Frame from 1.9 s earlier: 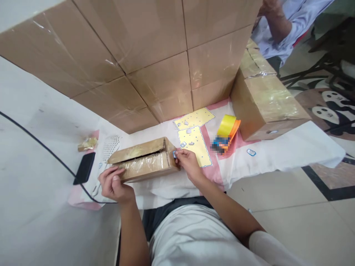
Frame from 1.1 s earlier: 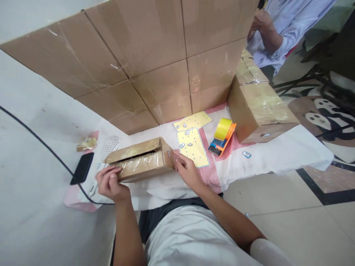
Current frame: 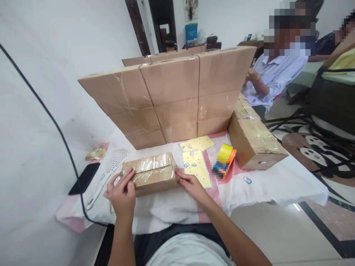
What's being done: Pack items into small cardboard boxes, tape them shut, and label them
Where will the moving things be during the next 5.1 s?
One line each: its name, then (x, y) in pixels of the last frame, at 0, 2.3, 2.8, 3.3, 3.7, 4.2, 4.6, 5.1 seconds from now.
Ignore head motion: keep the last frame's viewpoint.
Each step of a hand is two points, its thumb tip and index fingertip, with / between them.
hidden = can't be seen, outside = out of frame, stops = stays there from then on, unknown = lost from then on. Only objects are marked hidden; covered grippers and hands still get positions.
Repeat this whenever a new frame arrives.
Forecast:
small taped cardboard box: (150, 174) (290, 215) (235, 216) (285, 243) (292, 204) (274, 174) (275, 166) (276, 163)
right hand: (179, 179)/(172, 173) (279, 245)/outside (241, 254)/(306, 255) outside (277, 228)/(339, 238) (262, 192)/(302, 191) (262, 183)/(304, 179) (268, 182)/(334, 185)

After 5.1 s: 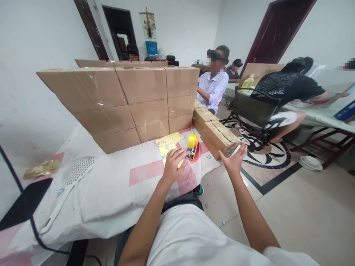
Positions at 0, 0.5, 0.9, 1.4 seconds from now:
left hand: (186, 160)/(190, 152) (175, 156)/(179, 149) stops
right hand: (218, 151)/(244, 142) (217, 151)/(237, 139) (216, 149)/(231, 139) (216, 148)/(232, 137)

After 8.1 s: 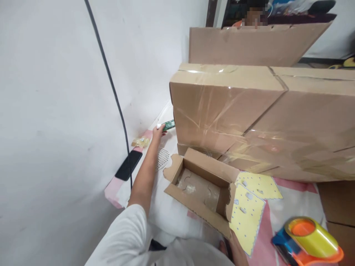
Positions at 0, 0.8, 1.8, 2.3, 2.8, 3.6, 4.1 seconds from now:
small taped cardboard box: (201, 190) (210, 205) (205, 188) (205, 188) (204, 188) (208, 191) (208, 186)
green and white toothpaste tube: (166, 126) (183, 184) (196, 176) (193, 178) (197, 182) (206, 193) hidden
left hand: (164, 122)/(164, 124) (178, 198)/(170, 178) (179, 184)/(180, 166) (178, 187)/(179, 167) (179, 186)/(181, 168) (187, 220)/(187, 178) (199, 181)/(193, 163)
right hand: (222, 242)/(222, 224) (228, 232)/(231, 227) (200, 190)/(199, 179) (201, 189)/(201, 176) unknown

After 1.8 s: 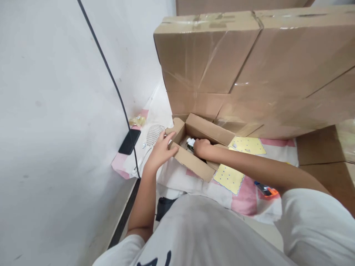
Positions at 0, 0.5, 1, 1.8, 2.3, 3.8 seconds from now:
green and white toothpaste tube: (192, 144) (190, 145) (193, 146) (200, 149) hidden hidden
orange and blue tape dispenser with yellow roll: (267, 191) (267, 191) (267, 191) (267, 191) (267, 191) (257, 172)
left hand: (176, 147)/(177, 133) (176, 148)/(176, 133) (177, 148)/(177, 134) (185, 170)/(182, 138) (194, 142)/(187, 129) (257, 181)/(250, 167)

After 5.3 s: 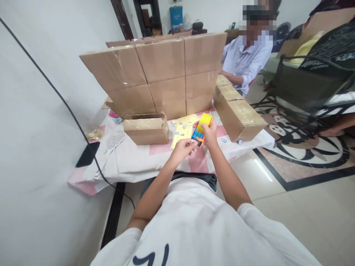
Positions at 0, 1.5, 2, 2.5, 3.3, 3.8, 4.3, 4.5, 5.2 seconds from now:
orange and blue tape dispenser with yellow roll: (202, 129) (195, 139) (200, 131) (202, 129) stops
strip of clear tape: hidden hidden (181, 143) (177, 140) (162, 110) (158, 119) (163, 118) (164, 126) (167, 130)
left hand: (198, 143)/(198, 146) (194, 149)/(196, 151) (184, 140)/(184, 137) (182, 145)/(170, 126) (153, 123)/(157, 120) (152, 124)/(155, 120) (156, 132)/(160, 128) (155, 133)/(162, 129) (162, 139)/(167, 130)
right hand: (201, 123)/(201, 122) (194, 127)/(186, 133) (198, 130)/(200, 125) (179, 139)/(186, 145) (158, 108)/(166, 113) (159, 121)/(163, 121) (162, 116)/(166, 111) (161, 133)/(163, 115) (161, 142)/(164, 121)

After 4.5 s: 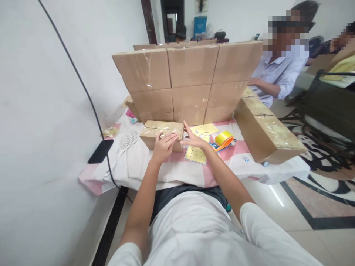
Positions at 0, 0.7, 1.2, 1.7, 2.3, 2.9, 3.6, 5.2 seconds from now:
small taped cardboard box: (162, 135) (167, 134) (169, 136) (171, 138) (173, 137) (168, 138) (166, 138) (160, 139)
small blue and white label: (266, 163) (266, 163) (266, 163) (260, 164) (247, 160) (201, 148) (184, 145) (178, 143)
left hand: (172, 141)/(179, 137) (179, 148)/(186, 140) (178, 146)/(183, 136) (180, 144)/(185, 134) (180, 147)/(184, 136) (178, 150)/(183, 139) (179, 149)/(182, 139) (178, 147)/(179, 138)
right hand: (178, 141)/(181, 122) (177, 151)/(183, 129) (211, 147)/(211, 140) (261, 164)/(262, 166) (248, 160)/(242, 162) (204, 146)/(203, 147) (181, 140)/(185, 142) (180, 147)/(176, 139)

